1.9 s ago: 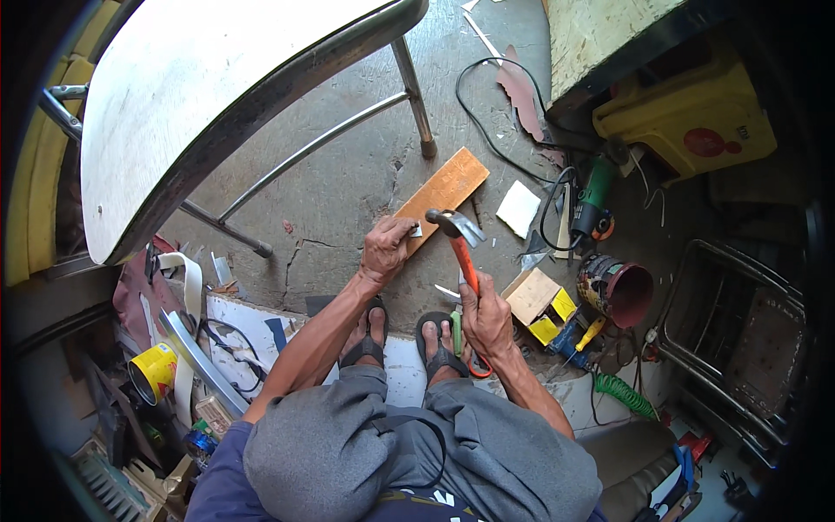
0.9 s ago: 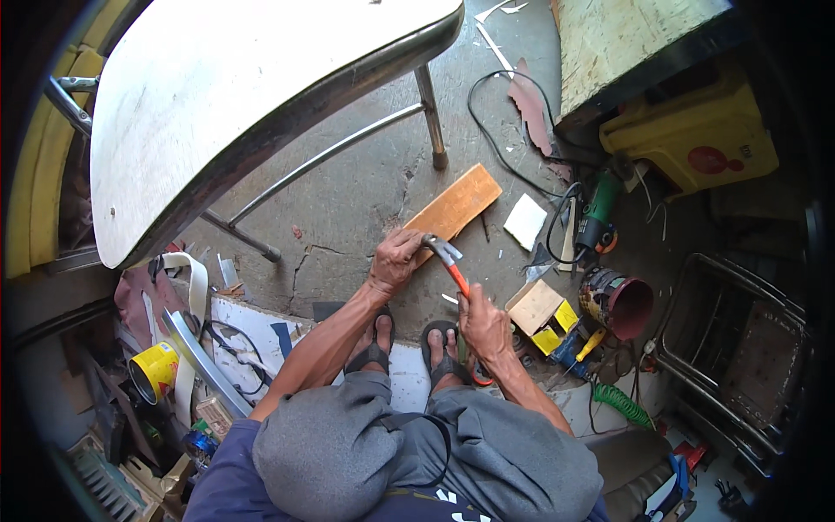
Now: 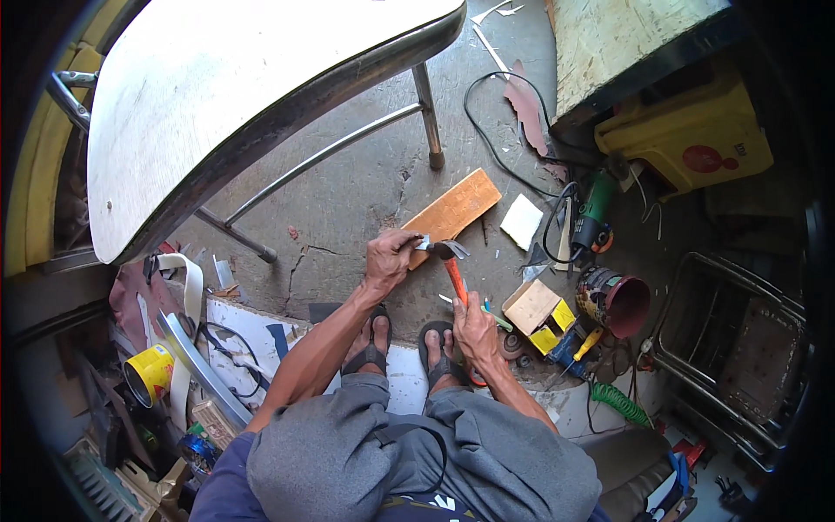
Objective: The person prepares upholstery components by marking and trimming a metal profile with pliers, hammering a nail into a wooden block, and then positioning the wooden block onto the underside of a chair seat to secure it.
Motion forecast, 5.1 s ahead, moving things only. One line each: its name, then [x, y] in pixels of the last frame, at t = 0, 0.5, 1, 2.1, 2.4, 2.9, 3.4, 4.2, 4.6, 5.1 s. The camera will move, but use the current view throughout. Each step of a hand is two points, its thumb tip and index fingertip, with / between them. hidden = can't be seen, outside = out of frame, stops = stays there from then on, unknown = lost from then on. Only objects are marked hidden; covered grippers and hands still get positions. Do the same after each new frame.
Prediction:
claw hammer with orange handle: [455, 277] [465, 270] [456, 276] [453, 278] [453, 277] [453, 278] [453, 279] [453, 280] [453, 279] [463, 294]

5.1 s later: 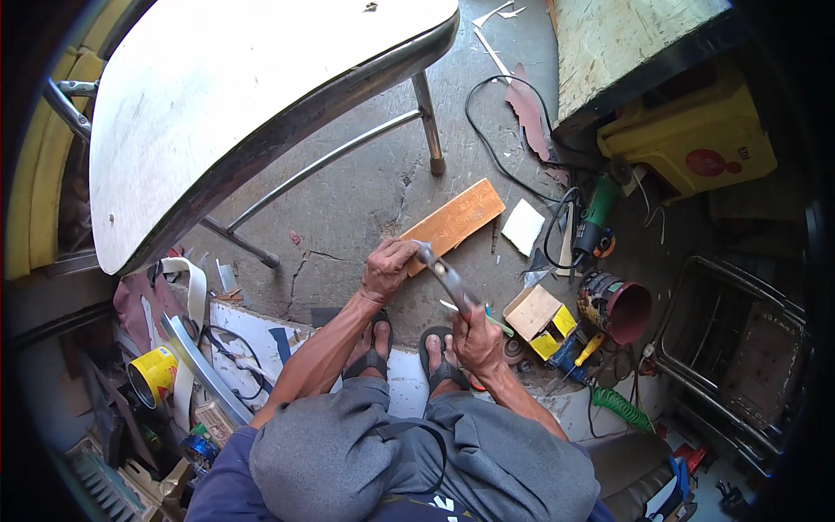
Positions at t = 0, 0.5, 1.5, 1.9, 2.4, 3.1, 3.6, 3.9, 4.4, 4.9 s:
claw hammer with orange handle: [463, 300] [461, 299] [501, 271] [519, 283] [517, 294] stops
small square metal plate: [423, 249] [424, 249] [425, 250] [423, 248] [420, 249] [422, 255] [433, 255] [441, 274] [442, 275] [440, 280]
left hand: [410, 260]/[419, 245] [411, 262]/[418, 251] [412, 259]/[420, 250] [414, 249]/[414, 245] [409, 247]/[403, 219] [414, 255]/[409, 237] [424, 253]/[426, 252] [430, 271]/[432, 271] [428, 273]/[430, 274] [427, 277]/[430, 278]
right hand: [455, 315]/[465, 311] [457, 312]/[467, 311] [496, 290]/[501, 298] [511, 299]/[525, 295] [452, 339]/[481, 301] [461, 319]/[468, 291] [448, 318]/[449, 294] [441, 316]/[445, 290] [440, 318]/[446, 295] [439, 323]/[447, 312]

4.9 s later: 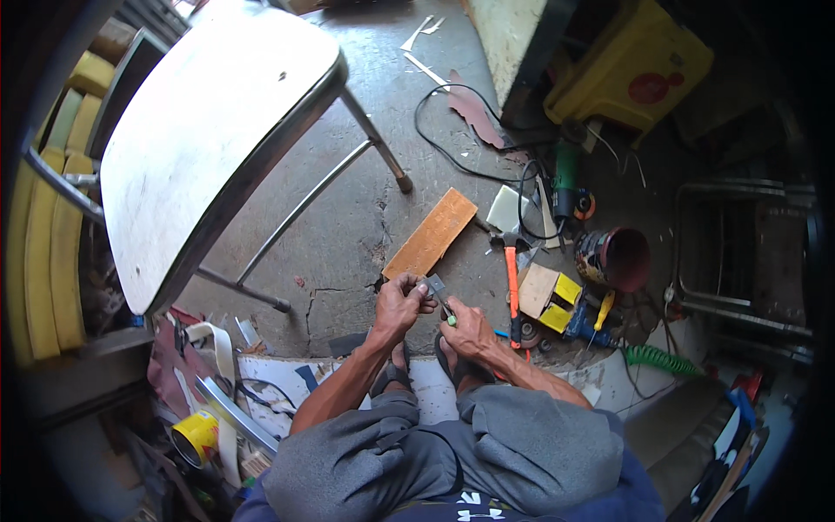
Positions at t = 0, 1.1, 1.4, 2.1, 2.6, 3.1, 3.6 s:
small square metal plate: [434, 284] [431, 300] [429, 309] [420, 286] [427, 291] [421, 299] [434, 310]
left hand: [422, 285]/[426, 286] [429, 299]/[430, 302] [431, 306]/[432, 310] [424, 290]/[425, 286] [425, 298]/[428, 298] [429, 306]/[429, 307] [432, 316]/[430, 319]

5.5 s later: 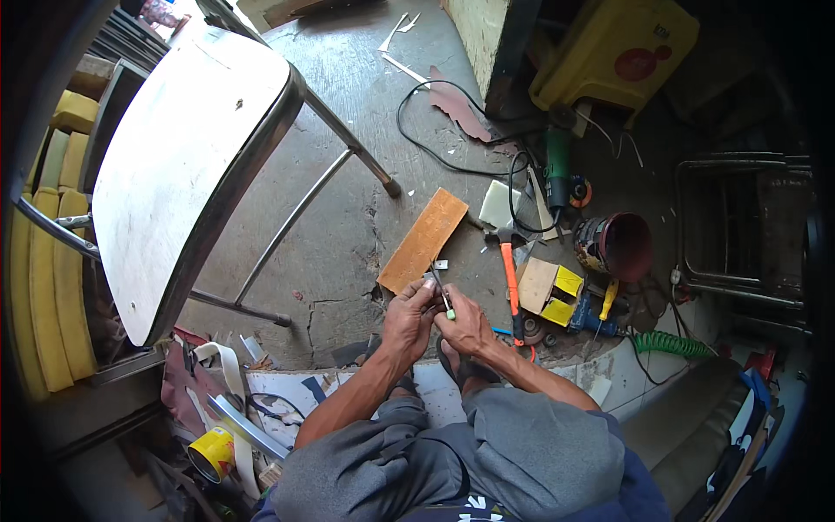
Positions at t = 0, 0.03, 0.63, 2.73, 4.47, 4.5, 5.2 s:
small square metal plate: [429, 279] [429, 279] [424, 287] [335, 258] [173, 118] [178, 114] [177, 113]
green-handled snips: [446, 303] [446, 303] [444, 310] [466, 314] stops
white plywood seat panel: [178, 161] [178, 161] [178, 161] [178, 161] [141, 135] [145, 128] [137, 127]
left hand: [429, 284]/[432, 282] [428, 284]/[432, 282] [421, 286]/[425, 290] [325, 271]/[316, 262] [167, 129]/[169, 124] [171, 124]/[173, 119] [175, 118]/[178, 115]
right hand: [439, 314]/[443, 297] [439, 314]/[443, 297] [439, 320]/[445, 307] [568, 293]/[568, 298] [268, 150]/[259, 146] [276, 143]/[265, 139] [292, 131]/[270, 127]

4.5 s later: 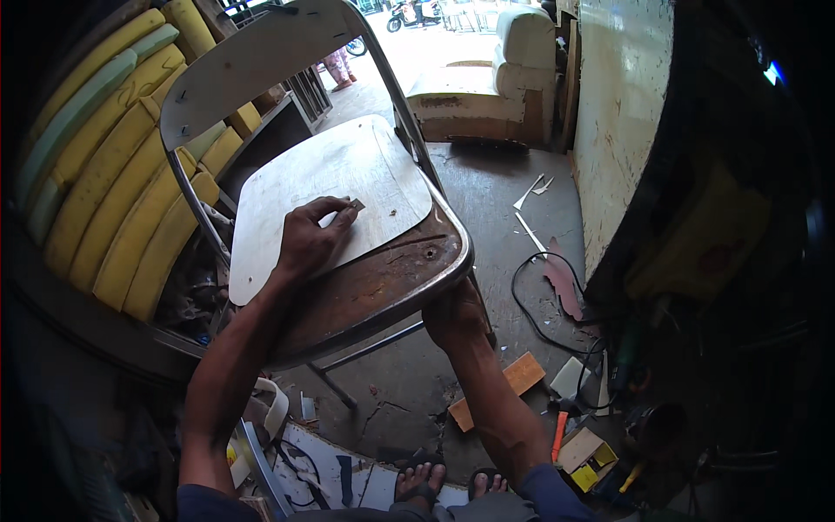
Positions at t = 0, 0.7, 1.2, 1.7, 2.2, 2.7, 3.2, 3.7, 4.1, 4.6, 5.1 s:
small square metal plate: [356, 205] [362, 209] [325, 144] [312, 141] hidden hidden hidden hidden hidden hidden hidden
white plywood seat panel: [326, 200] [326, 199] [333, 208] [343, 231] [342, 226] [336, 231] [352, 243] stops
left hand: [349, 211]/[349, 206] [360, 215]/[360, 211] [321, 141]/[318, 142] [304, 135]/[302, 138] [290, 119]/[289, 124] [299, 109]/[295, 117] [305, 130]/[301, 131] [306, 139]/[300, 137] [310, 139]/[303, 138] [304, 126]/[298, 127] [308, 137]/[303, 138]
right hand: [427, 275]/[419, 266] [446, 275]/[431, 265] [441, 273]/[428, 266] [441, 276]/[430, 277] [443, 276]/[434, 276] [440, 282]/[432, 273] [445, 277]/[435, 269] [453, 274]/[436, 265] stops

